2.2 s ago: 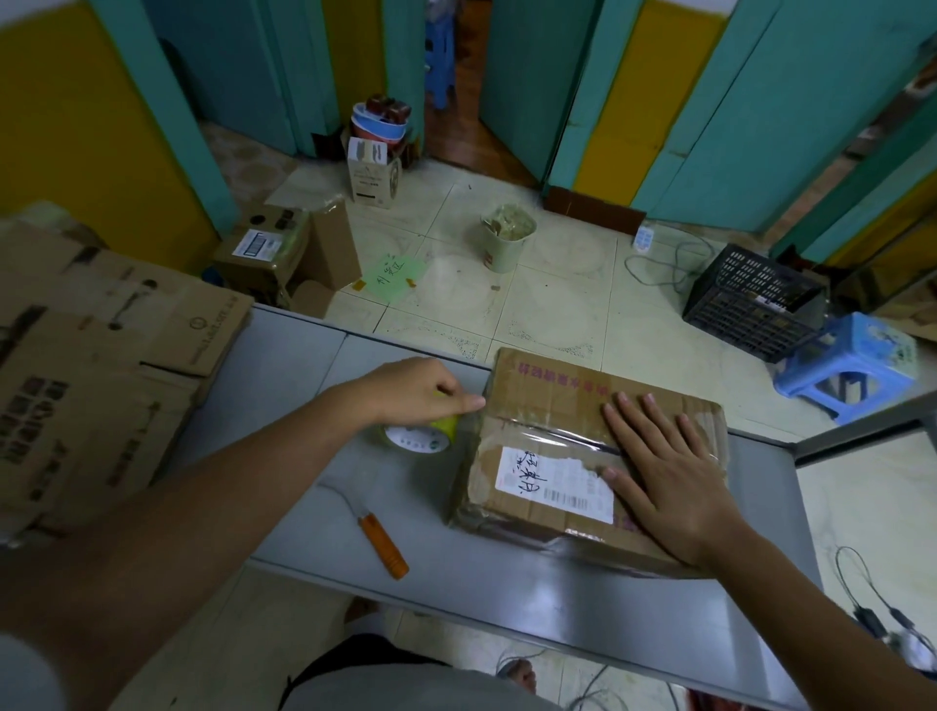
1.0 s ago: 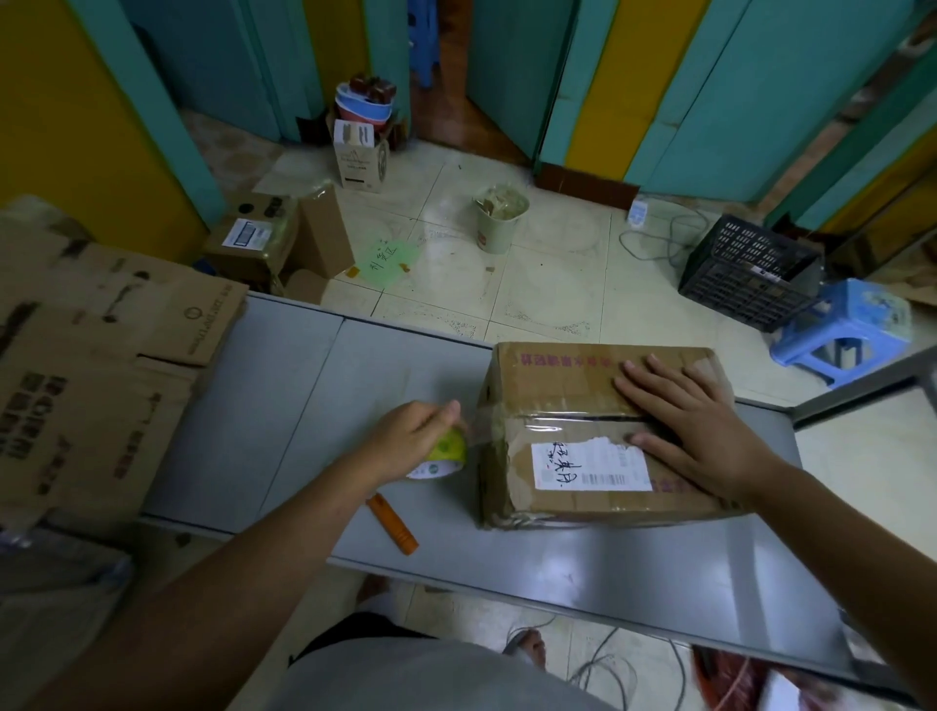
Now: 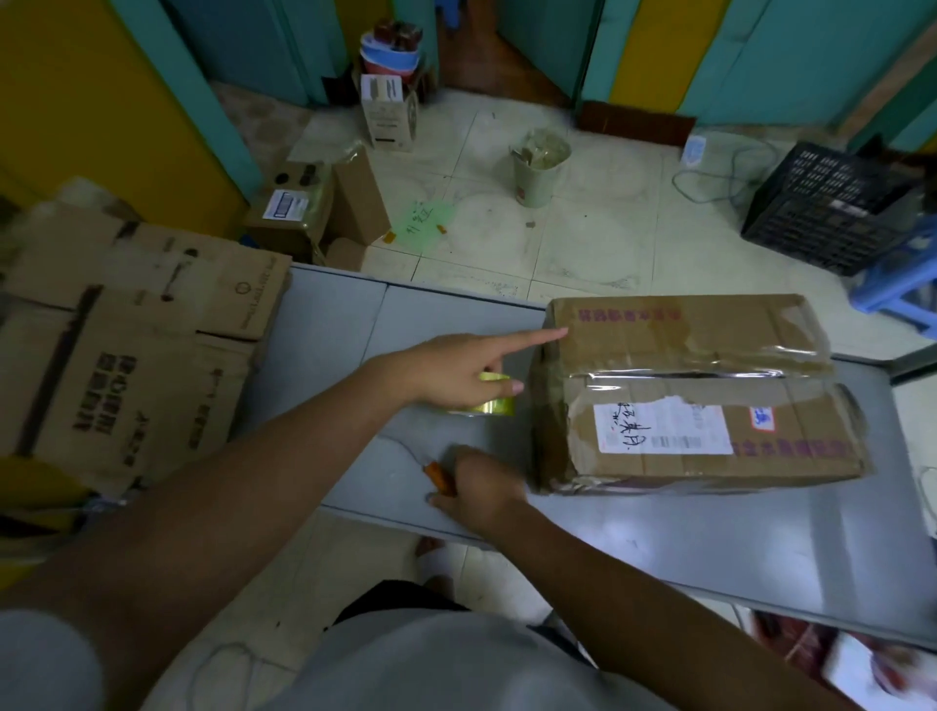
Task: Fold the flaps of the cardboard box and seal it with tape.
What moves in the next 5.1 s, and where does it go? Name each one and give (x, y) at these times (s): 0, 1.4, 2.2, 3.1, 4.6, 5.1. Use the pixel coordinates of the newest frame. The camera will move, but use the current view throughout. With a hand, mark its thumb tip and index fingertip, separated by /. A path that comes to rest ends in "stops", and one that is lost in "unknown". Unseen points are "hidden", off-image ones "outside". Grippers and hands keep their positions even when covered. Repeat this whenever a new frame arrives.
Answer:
brown cardboard box with white label: (695, 393) (675, 393) (670, 390) (678, 386) (866, 409) (898, 417)
yellow-green tape roll: (483, 394) (466, 398) (468, 389) (473, 379) (716, 456) (835, 465)
curved knife with orange handle: (430, 468) (537, 392) (524, 478) (500, 481) stops
left hand: (523, 381)/(562, 321) (516, 380)/(567, 323) (518, 376)/(568, 320) (517, 368)/(571, 322) (748, 474)/(806, 400) (864, 539)/outside
right hand: (431, 494)/(455, 470) (546, 399)/(547, 443) (524, 478)/(527, 513) (563, 377)/(575, 356) (801, 524)/(809, 453) (812, 487)/(821, 456)

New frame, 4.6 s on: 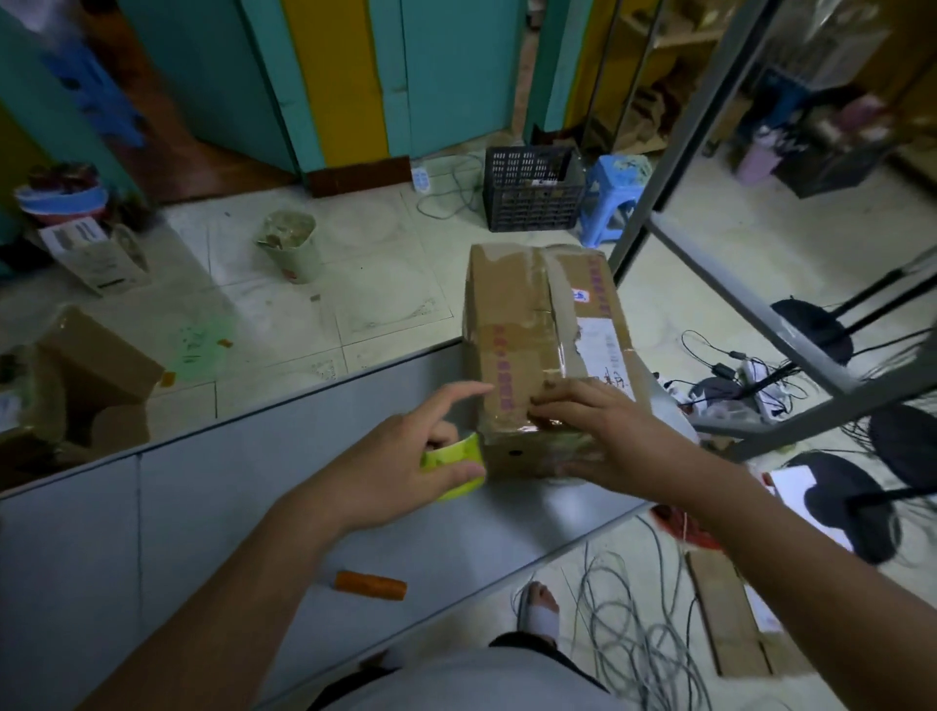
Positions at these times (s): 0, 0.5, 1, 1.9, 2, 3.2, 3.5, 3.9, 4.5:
yellow-green tape roll: (452, 466) (513, 431) (534, 438) (550, 454) (543, 452) (441, 448) (415, 450) (435, 447) (431, 440)
left hand: (482, 466)/(489, 384) (557, 473)/(563, 366) (577, 470)/(561, 364) (572, 423)/(548, 463) (560, 421)/(548, 456) (491, 421)/(431, 450) (477, 414)/(399, 430) (468, 408)/(405, 423) (475, 410)/(416, 424)
right hand: (557, 467)/(533, 410) (525, 448)/(519, 420) (566, 441)/(564, 443) (640, 421)/(642, 440) (638, 418)/(629, 432) (665, 411)/(659, 418) (662, 411)/(657, 424) (671, 413)/(667, 422) (666, 419)/(660, 429)

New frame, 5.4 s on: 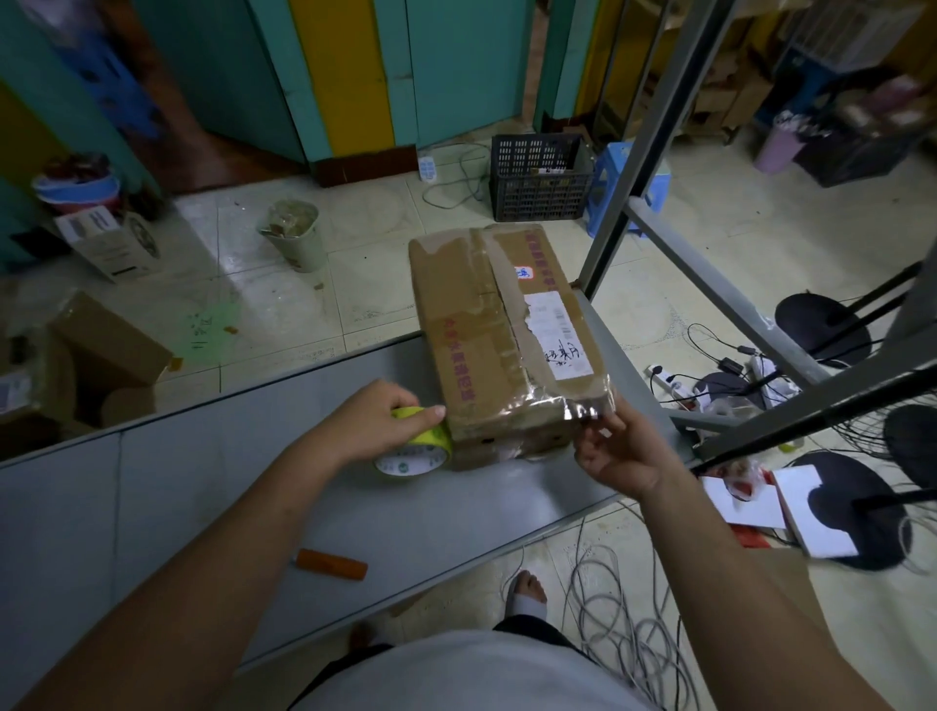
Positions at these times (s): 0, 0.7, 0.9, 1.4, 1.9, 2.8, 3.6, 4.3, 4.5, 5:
brown cardboard box with white label: (508, 342) (484, 329) stops
yellow-green tape roll: (413, 444) (462, 467) (458, 477) (449, 452) (431, 444) (430, 459) (424, 464) (414, 456) stops
curved knife with orange handle: (309, 560) (309, 560) (309, 560) (309, 560) (309, 560) (568, 510) (490, 452) (514, 490) stops
left hand: (442, 410)/(398, 439) (475, 428)/(449, 461) (480, 429)/(455, 459) (477, 422)/(476, 360) (469, 412)/(479, 358) (473, 435)/(489, 354) (468, 443)/(486, 357) (464, 442)/(486, 353) stops
right hand: (598, 391)/(588, 407) (511, 379)/(516, 351) (525, 370)/(525, 344) (540, 377)/(529, 353) (371, 560)/(380, 551) (594, 528)/(597, 539) (500, 457)/(531, 487) (535, 509)/(528, 480) (541, 454)/(541, 451) (474, 413)/(483, 391)

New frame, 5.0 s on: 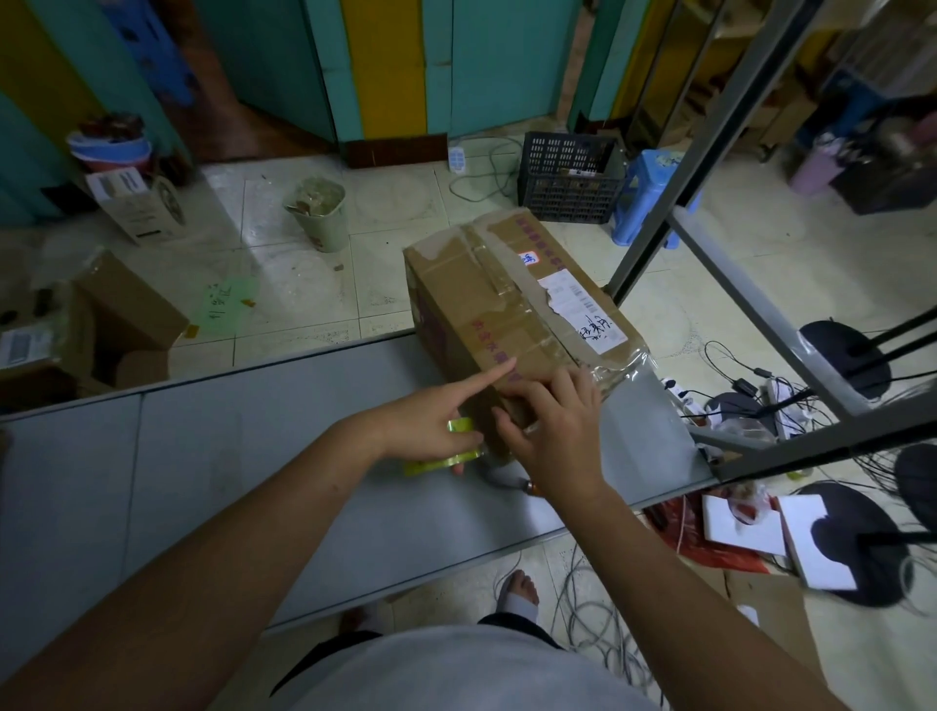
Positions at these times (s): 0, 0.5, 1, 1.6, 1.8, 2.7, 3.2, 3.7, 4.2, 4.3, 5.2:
brown cardboard box with white label: (524, 325) (520, 329) (515, 331) (507, 332) stops
yellow-green tape roll: (445, 447) (440, 425) (383, 457) hidden hidden (384, 468) stops
left hand: (485, 436)/(517, 355) (468, 439)/(489, 354) (416, 486)/(400, 391) (495, 413)/(491, 391) (494, 408)/(485, 397) (445, 411)/(416, 386) (438, 405)/(414, 420) (428, 411)/(413, 417) (417, 410)/(413, 411) (419, 408)/(415, 408) (442, 379)/(413, 344)
right hand: (502, 410)/(513, 389) (543, 431)/(537, 363) (510, 422)/(519, 365) (514, 409)/(498, 366) (517, 406)/(500, 372) (592, 403)/(600, 387) (590, 407)/(593, 400) (598, 407)/(597, 369) (578, 414)/(583, 372) (578, 409)/(581, 374) (567, 375)/(587, 331)

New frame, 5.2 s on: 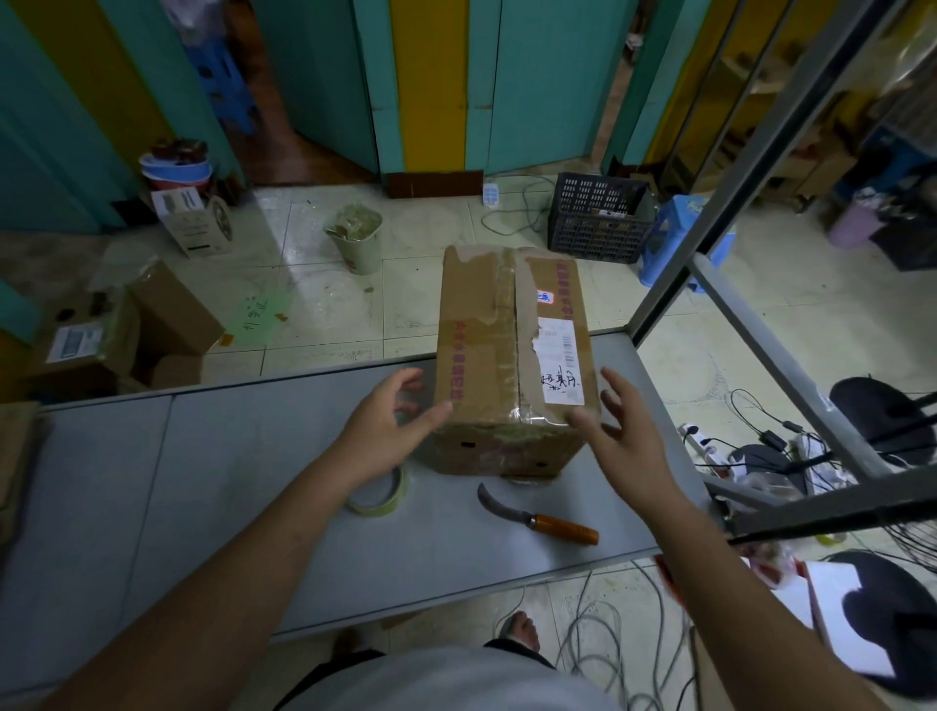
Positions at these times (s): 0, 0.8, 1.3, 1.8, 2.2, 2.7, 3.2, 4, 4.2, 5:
brown cardboard box with white label: (514, 359) (531, 385) (535, 352) (523, 355) stops
yellow-green tape roll: (376, 488) (376, 488) (376, 488) (376, 488) (376, 488) (384, 472) (333, 453) (512, 368) (507, 373) (501, 398)
left hand: (451, 405)/(427, 369) (441, 334)/(452, 309) (455, 369)/(411, 354) (480, 354)/(458, 308) (484, 340)/(454, 306) (402, 486)/(387, 481) (372, 495)/(349, 473) (526, 432)/(520, 406) (525, 435)/(523, 404) (518, 393)/(488, 418)
right hand: (574, 412)/(598, 369) (598, 327)/(628, 317) (609, 354)/(637, 358) (597, 385)/(649, 364) (564, 399)/(585, 377) (583, 397)/(612, 375) (601, 386)/(623, 362) (515, 411)/(538, 360) (522, 407)/(536, 372) (565, 369)/(558, 375)

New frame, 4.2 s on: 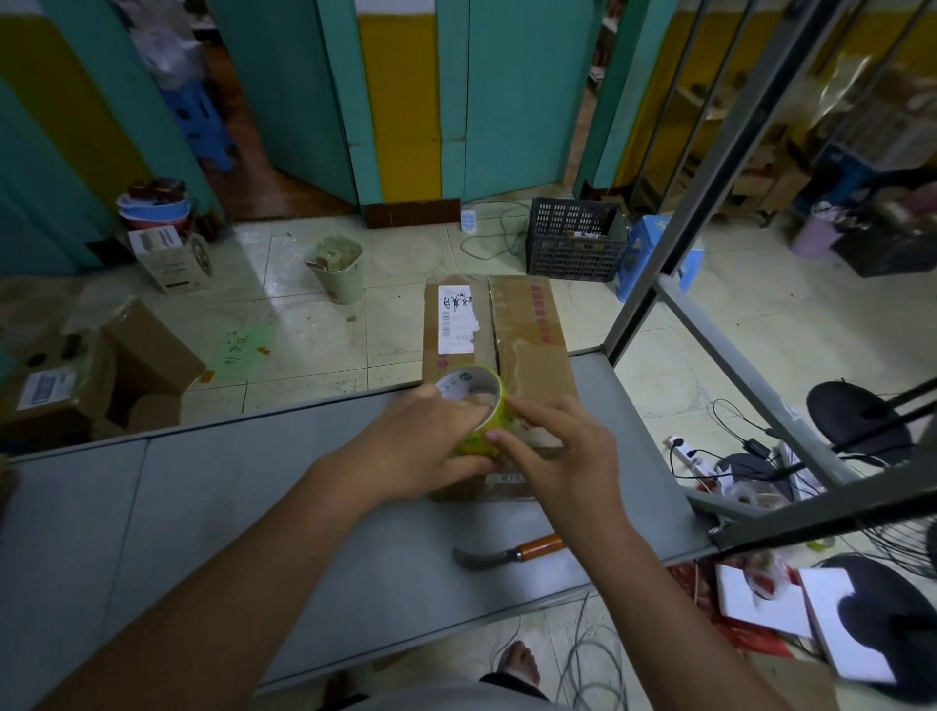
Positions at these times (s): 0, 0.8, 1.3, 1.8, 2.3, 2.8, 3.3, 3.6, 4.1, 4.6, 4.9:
brown cardboard box with white label: (498, 377) (498, 377) (498, 377) (498, 377) (498, 377) (498, 377) (498, 377) (498, 377) (498, 377) (484, 383) (477, 383)
yellow-green tape roll: (470, 408) (460, 436) (407, 447) (384, 461) (346, 472) (368, 456) (352, 459) (356, 467) (388, 469) (450, 512) (440, 514)
left hand: (501, 463)/(498, 432) (490, 422)/(462, 448) (428, 395)/(406, 431) (442, 409)/(380, 439) (422, 435)/(352, 441) (408, 428)/(351, 441) (414, 428)/(345, 431) (413, 435)/(350, 439) (426, 436)/(394, 454) (467, 462)/(451, 489) (451, 483)/(434, 450)
right hand: (496, 435)/(507, 400) (535, 396)/(529, 402) (539, 391)/(528, 400) (587, 381)/(580, 382) (604, 409)/(602, 411) (604, 431)/(600, 433) (609, 435)/(607, 435) (593, 438)/(586, 441) (581, 433)/(573, 464) (600, 411)/(580, 425) (532, 569)/(525, 537)

